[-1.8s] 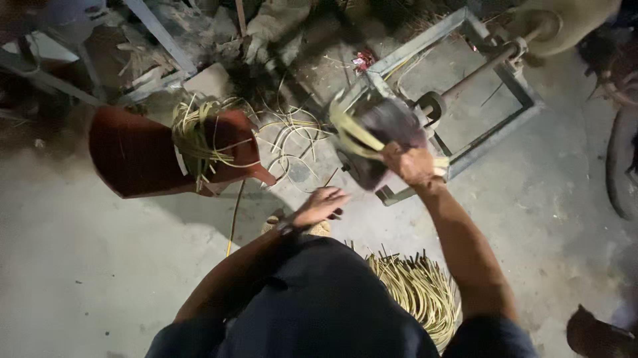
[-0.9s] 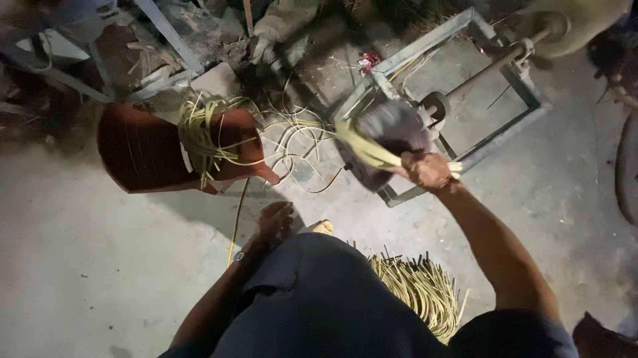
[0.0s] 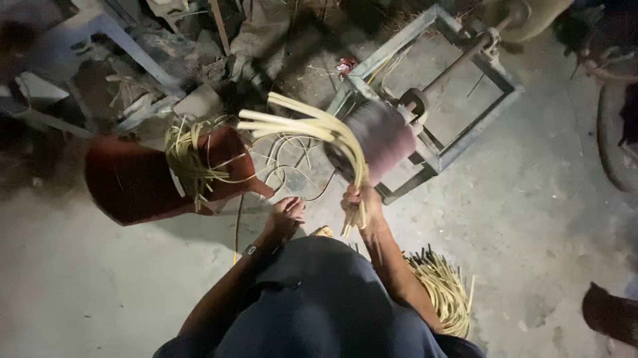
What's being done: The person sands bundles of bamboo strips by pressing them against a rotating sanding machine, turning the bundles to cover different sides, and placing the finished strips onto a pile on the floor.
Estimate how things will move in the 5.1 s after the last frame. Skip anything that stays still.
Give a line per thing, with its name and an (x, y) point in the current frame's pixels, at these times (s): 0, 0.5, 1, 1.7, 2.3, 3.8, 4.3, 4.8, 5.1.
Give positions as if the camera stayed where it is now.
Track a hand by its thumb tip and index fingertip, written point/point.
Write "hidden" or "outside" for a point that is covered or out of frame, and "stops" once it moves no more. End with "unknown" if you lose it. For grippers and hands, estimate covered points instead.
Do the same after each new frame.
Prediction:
bundle of curved bamboo strips: (337, 131) (404, 151) (343, 180) (296, 140) (305, 140) (352, 140) (373, 140) (407, 107) (432, 102)
few thin bamboo strips: hidden hidden hidden hidden hidden hidden hidden (352, 147) (315, 159)
left hand: (298, 203)/(302, 193) (279, 190)/(279, 181) (315, 189)/(355, 146) (296, 159)/(307, 155) (294, 152)/(299, 145) (351, 141)/(358, 135) (355, 124)/(365, 119) (355, 115)/(368, 118) (310, 130)/(320, 128)
right hand: (368, 172)/(360, 180) (416, 207)/(403, 213) (380, 225)/(379, 218) (307, 167)/(302, 157) (312, 157)/(314, 151) (345, 170)/(356, 146) (368, 177)/(368, 190) (397, 145)/(389, 151) (417, 129)/(419, 139)

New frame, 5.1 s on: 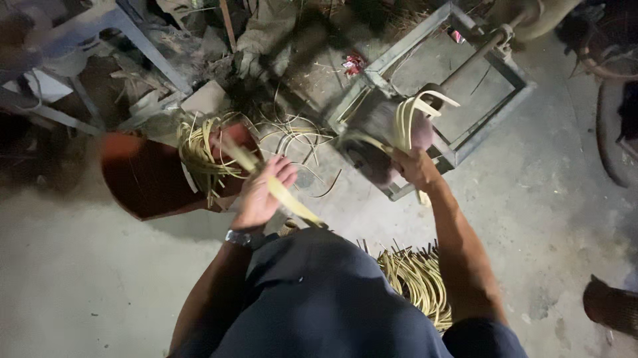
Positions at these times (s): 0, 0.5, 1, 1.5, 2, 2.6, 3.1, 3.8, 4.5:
bundle of curved bamboo strips: (404, 124) (368, 121) (395, 117) (391, 125) (401, 118) (395, 116) (347, 116) (336, 133) (409, 105)
few thin bamboo strips: (277, 189) (266, 201) (246, 208) (250, 200) (245, 202) (293, 127) (348, 105) (315, 126) (194, 89)
left hand: (270, 160)/(283, 156) (259, 179)/(270, 173) (245, 187)/(257, 184) (255, 188)/(262, 180) (249, 188)/(258, 174) (320, 151)/(324, 145) (340, 141)/(343, 133) (312, 151)/(321, 148) (205, 100)/(215, 110)
right hand: (389, 152)/(392, 162) (380, 138)/(391, 153) (399, 130)/(406, 141) (392, 139)/(397, 154) (405, 132)/(409, 147) (387, 168)/(385, 171) (354, 185)/(371, 161) (389, 148)/(410, 122) (421, 146)/(427, 146)

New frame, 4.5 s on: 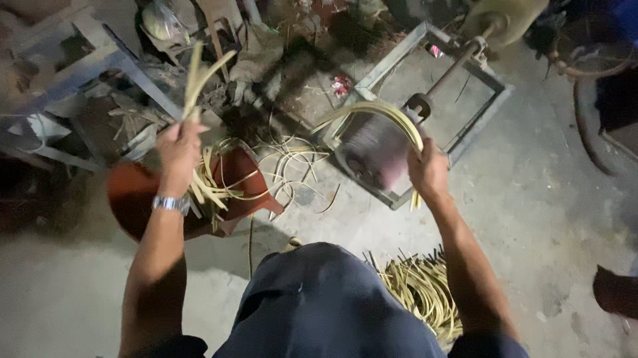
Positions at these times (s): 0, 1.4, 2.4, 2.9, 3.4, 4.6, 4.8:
bundle of curved bamboo strips: (394, 113) (415, 176) outside outside hidden hidden hidden
few thin bamboo strips: (190, 111) (222, 175) (310, 285) (331, 341) (348, 333) (385, 150) (392, 141)
left hand: (201, 120)/(210, 130) (228, 180)/(234, 189) (314, 293)/(309, 297) (331, 351)/(325, 356) (343, 337)/(351, 337) (249, 231)/(254, 232) (241, 254)/(248, 259)
right hand: (409, 151)/(414, 151) (413, 223)/(409, 229) outside outside outside (393, 179)/(391, 186) (403, 171)/(401, 181)

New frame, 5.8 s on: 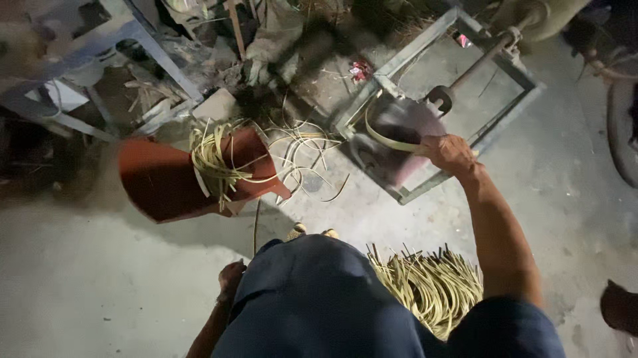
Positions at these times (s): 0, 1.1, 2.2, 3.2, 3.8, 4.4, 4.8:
few thin bamboo strips: (391, 143) (339, 159) (393, 116) (426, 204) (353, 288) (327, 319) outside
left hand: (251, 254)/(250, 253) (337, 124)/(342, 131) (283, 200)/(289, 202) (275, 203)/(277, 198) (336, 277)/(341, 270) (321, 334)/(333, 330) outside
right hand: (421, 149)/(427, 146) (344, 212)/(352, 192) (413, 138)/(416, 137) (435, 211)/(436, 210) (354, 308)/(366, 298) outside/(301, 342) outside

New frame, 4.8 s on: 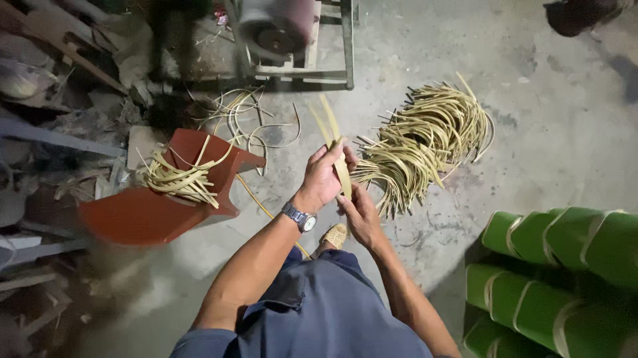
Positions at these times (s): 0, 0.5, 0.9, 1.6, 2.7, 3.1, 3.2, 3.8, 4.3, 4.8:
few thin bamboo strips: (339, 159) (354, 177) (354, 184) hidden hidden hidden hidden hidden hidden hidden
bundle of flat bamboo strips: hidden hidden hidden hidden (166, 161) (164, 162) (163, 160) (153, 149) (202, 164) (257, 151)
left hand: (338, 143)/(345, 142) (330, 189)/(331, 190) (274, 209)/(275, 210) (235, 233)/(234, 231) (241, 233)/(219, 229) (240, 233)/(218, 230) (242, 233)/(220, 231) (199, 197)/(195, 191) (162, 145)/(172, 143) (190, 125)/(199, 128)
right hand: (338, 197)/(339, 184) (369, 193)/(369, 188) (368, 191)/(367, 186) (256, 234)/(259, 232) (181, 167)/(178, 162) (184, 173)/(174, 161) (185, 171)/(174, 159) (177, 163)/(176, 157) (240, 172)/(235, 156) (303, 152)/(280, 158)

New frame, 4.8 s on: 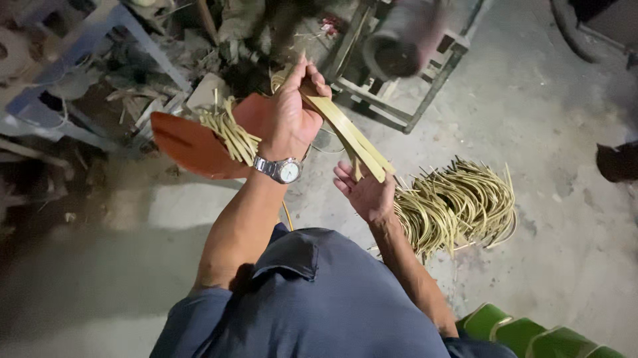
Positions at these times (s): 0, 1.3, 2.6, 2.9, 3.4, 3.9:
bundle of flat bamboo strips: (344, 129) (417, 73) outside outside outside outside
left hand: (299, 56)/(305, 65) (441, 109)/(440, 111) outside outside outside outside/(414, 3)
right hand: (387, 159)/(354, 154) (455, 148)/(439, 137) (452, 58)/(445, 63) (448, 55)/(443, 63) (459, 36)/(451, 43) outside/(472, 3)

